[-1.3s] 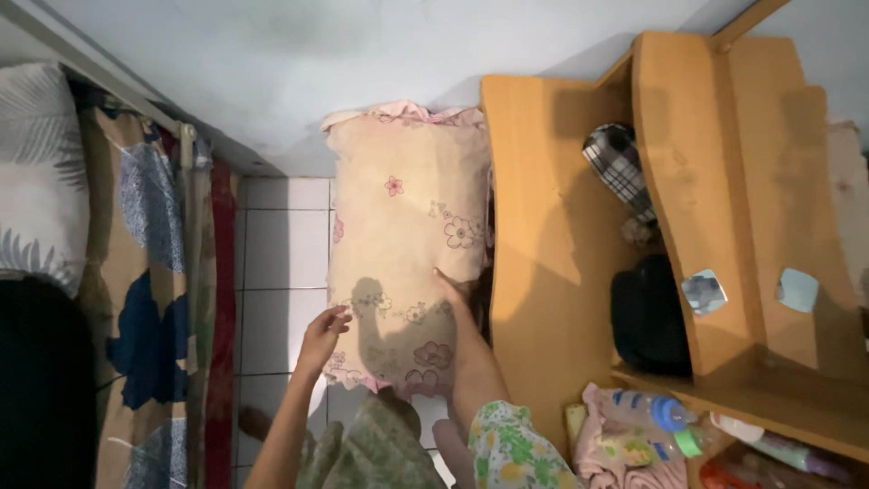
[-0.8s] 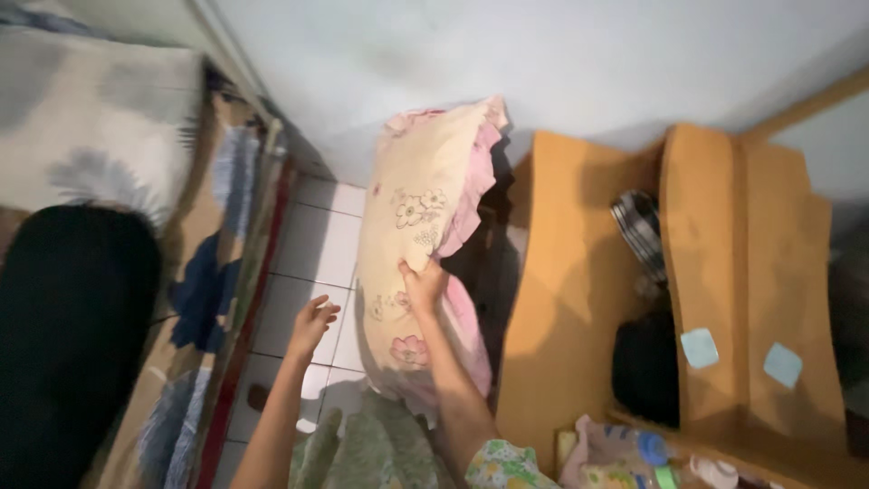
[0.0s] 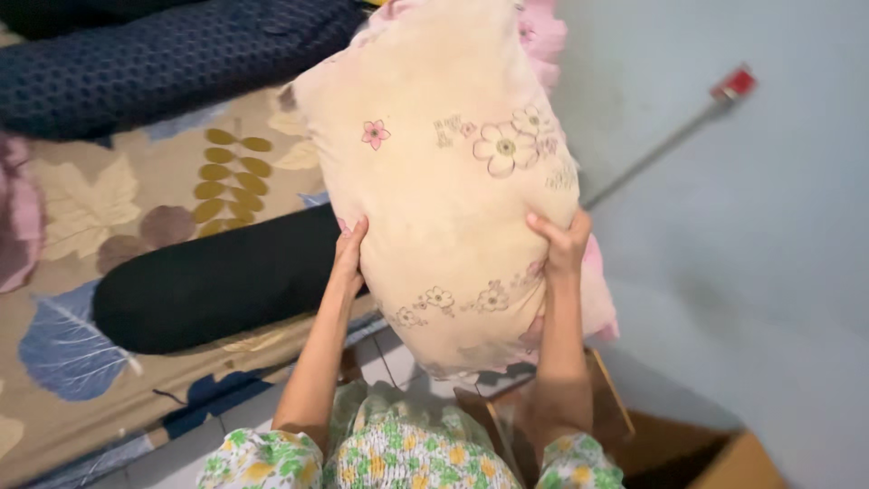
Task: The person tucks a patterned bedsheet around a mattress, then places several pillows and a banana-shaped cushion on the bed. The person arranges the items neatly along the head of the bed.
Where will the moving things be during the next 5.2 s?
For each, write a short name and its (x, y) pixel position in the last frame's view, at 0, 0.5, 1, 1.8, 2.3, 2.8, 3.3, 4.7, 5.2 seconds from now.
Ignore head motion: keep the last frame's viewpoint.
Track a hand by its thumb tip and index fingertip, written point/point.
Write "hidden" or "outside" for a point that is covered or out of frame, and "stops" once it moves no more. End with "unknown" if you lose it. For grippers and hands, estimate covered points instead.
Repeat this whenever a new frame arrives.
cream floral pillow with pink ruffles: (448, 190) (303, 157) (299, 157) (352, 53) outside outside (400, 1) outside outside
left hand: (363, 218)/(364, 208) (283, 200)/(289, 206) (268, 177)/(257, 186) (306, 44)/(305, 42) outside/(349, 3) (400, 129)/(384, 108) (375, 113)/(370, 114) outside outside
right hand: (532, 218)/(537, 195) (371, 172)/(376, 153) (419, 159)/(424, 162) (479, 105)/(463, 92) (429, 64)/(420, 46) (426, 90)/(432, 83) (460, 108)/(459, 115) outside outside

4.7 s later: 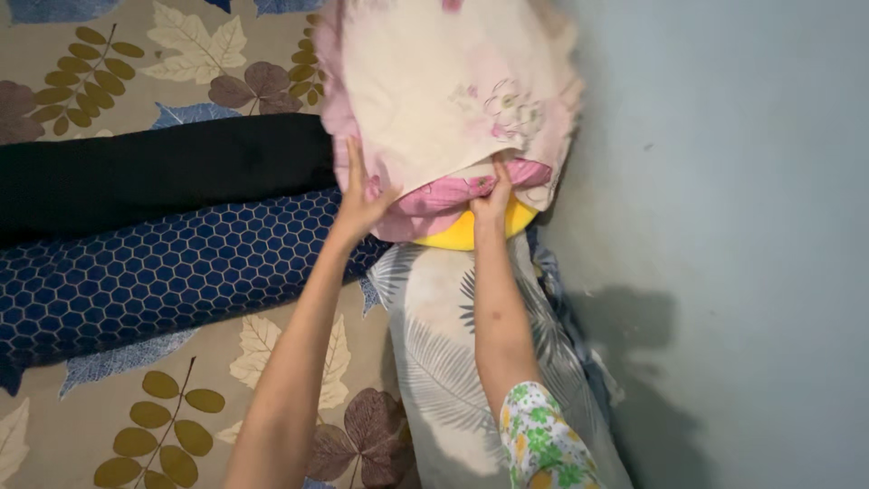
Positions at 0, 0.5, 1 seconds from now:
left hand: (400, 185)/(349, 133) (391, 256)/(356, 232) (398, 300)/(384, 281)
right hand: (502, 158)/(487, 154) (478, 144)/(498, 160) (473, 211)/(490, 200)

